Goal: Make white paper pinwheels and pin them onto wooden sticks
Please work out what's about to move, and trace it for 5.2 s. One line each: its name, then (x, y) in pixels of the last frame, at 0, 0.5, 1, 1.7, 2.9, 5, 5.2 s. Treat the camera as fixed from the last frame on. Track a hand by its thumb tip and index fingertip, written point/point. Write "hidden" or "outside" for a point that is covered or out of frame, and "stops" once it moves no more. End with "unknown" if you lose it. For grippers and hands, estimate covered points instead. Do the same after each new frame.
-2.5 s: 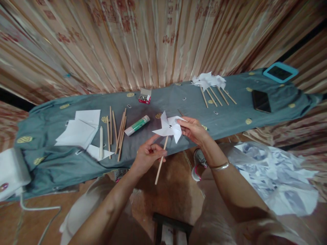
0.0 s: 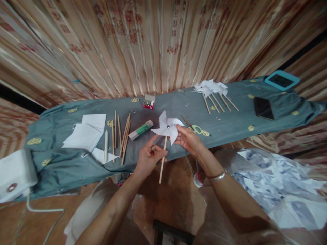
white paper pinwheel on a wooden stick: (168, 128) (167, 128) (166, 127) (172, 131) (171, 130) (197, 90) (196, 91)
left hand: (169, 151)/(161, 134) (169, 151)/(160, 134) (167, 150)/(159, 134) (172, 155)/(165, 136) (173, 153)/(166, 136) (164, 146)/(163, 137) (163, 150)/(164, 141)
right hand: (174, 125)/(172, 131) (171, 127)/(171, 133) (183, 123)/(181, 128) (177, 131)/(176, 128) (173, 133)/(173, 130) (202, 107)/(207, 108) (197, 111)/(200, 110)

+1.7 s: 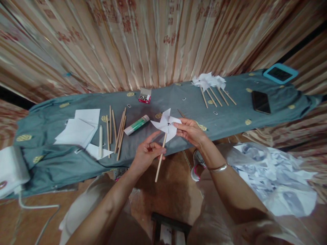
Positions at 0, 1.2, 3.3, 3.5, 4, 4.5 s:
white paper pinwheel on a wooden stick: (168, 126) (167, 125) (194, 83) stops
left hand: (167, 149)/(161, 131) (169, 148)/(162, 131) (159, 141)/(158, 131) (159, 145)/(159, 135) (133, 231)/(141, 232) unknown
right hand: (173, 125)/(172, 122) (169, 127)/(169, 125) (199, 101)/(204, 103) (194, 105)/(197, 104) (160, 129)/(161, 121) (161, 129)/(161, 121)

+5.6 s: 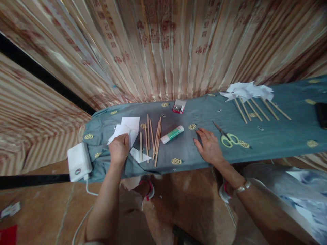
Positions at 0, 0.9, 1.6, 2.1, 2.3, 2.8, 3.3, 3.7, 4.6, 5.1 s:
white paper square: (125, 135) (126, 132) (199, 152) (198, 144) (198, 144) (197, 146) (195, 146) stops
left hand: (127, 136)/(129, 136) (124, 134)/(124, 134) (191, 145)/(188, 142) (196, 145)/(189, 139) (191, 147)/(185, 137) (189, 149)/(191, 150) (187, 149)/(188, 145) (196, 158)/(200, 149) (200, 168)/(201, 152) (200, 168)/(200, 152)
right hand: (195, 139)/(196, 131) (196, 139)/(196, 131) (222, 144)/(218, 133) (210, 157)/(203, 149) (211, 153)/(205, 152) (206, 149)/(204, 151) (203, 144)/(202, 146) stops

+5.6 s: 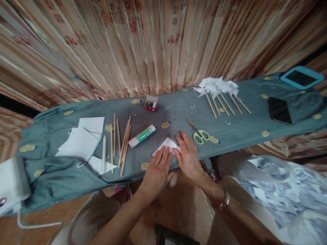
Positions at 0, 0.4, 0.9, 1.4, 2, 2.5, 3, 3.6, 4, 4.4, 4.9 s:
white paper square: (168, 146) (169, 148) (168, 147) (170, 149) (173, 151) (171, 153) (171, 153) (170, 150) stops
left hand: (171, 169)/(173, 154) (154, 170)/(156, 155) (156, 169)/(155, 155) (164, 165)/(170, 151) (166, 160)/(168, 158) (166, 164)/(168, 163) (163, 158)/(165, 150) (174, 173)/(177, 158) (174, 174)/(176, 157) stops
right hand: (175, 148)/(176, 137) (185, 150)/(183, 139) (177, 152)/(176, 145) (177, 157)/(173, 158) (188, 161)/(177, 155) (181, 157)/(178, 159) (180, 153)/(182, 157) (179, 152)/(182, 156) (179, 151)/(181, 155) stops

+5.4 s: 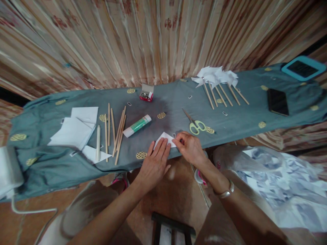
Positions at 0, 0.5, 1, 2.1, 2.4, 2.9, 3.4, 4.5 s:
white paper square: (165, 140) (166, 139) (166, 142) (156, 142) (154, 142) (149, 136) (145, 125) (160, 125)
scissors with light green handles: (194, 123) (194, 123) (194, 123) (194, 123) (194, 123) (191, 120) (185, 122) (177, 116)
left hand: (169, 162)/(170, 145) (168, 162)/(171, 145) (155, 164)/(157, 148) (142, 143)/(146, 138) (153, 148)/(151, 155) (142, 139)/(142, 139) (140, 128)/(140, 127) (157, 127)/(155, 128)
right hand: (174, 139)/(176, 145) (173, 144)/(174, 141) (182, 143)/(180, 141) (170, 143)/(168, 144) (172, 141)/(169, 136) (193, 126)/(195, 122) (185, 128)/(186, 126) (169, 123)/(171, 117)

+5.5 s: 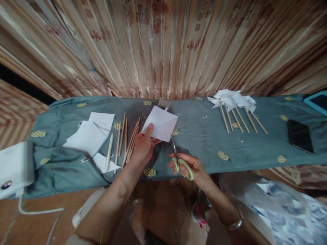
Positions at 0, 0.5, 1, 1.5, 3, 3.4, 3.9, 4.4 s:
white paper square: (160, 123) (165, 124) (165, 125) (165, 125) (168, 129) (168, 129) (168, 130) (169, 136)
scissors with light green handles: (177, 157) (178, 155) (178, 155) (177, 155) (178, 157) (178, 157) (178, 158) (206, 144)
left hand: (155, 123)/(157, 124) (159, 124)/(162, 127) (159, 124)/(162, 127) (159, 125)/(161, 127) (162, 128)/(163, 131) (162, 128)/(163, 131) (162, 129)/(163, 131) (164, 133)/(162, 134)
right hand: (177, 167)/(171, 157) (178, 165)/(171, 155) (178, 164)/(172, 156) (177, 165)/(172, 157) (176, 166)/(172, 158) (175, 166)/(172, 158) (175, 168)/(171, 159) (202, 151)/(198, 144)

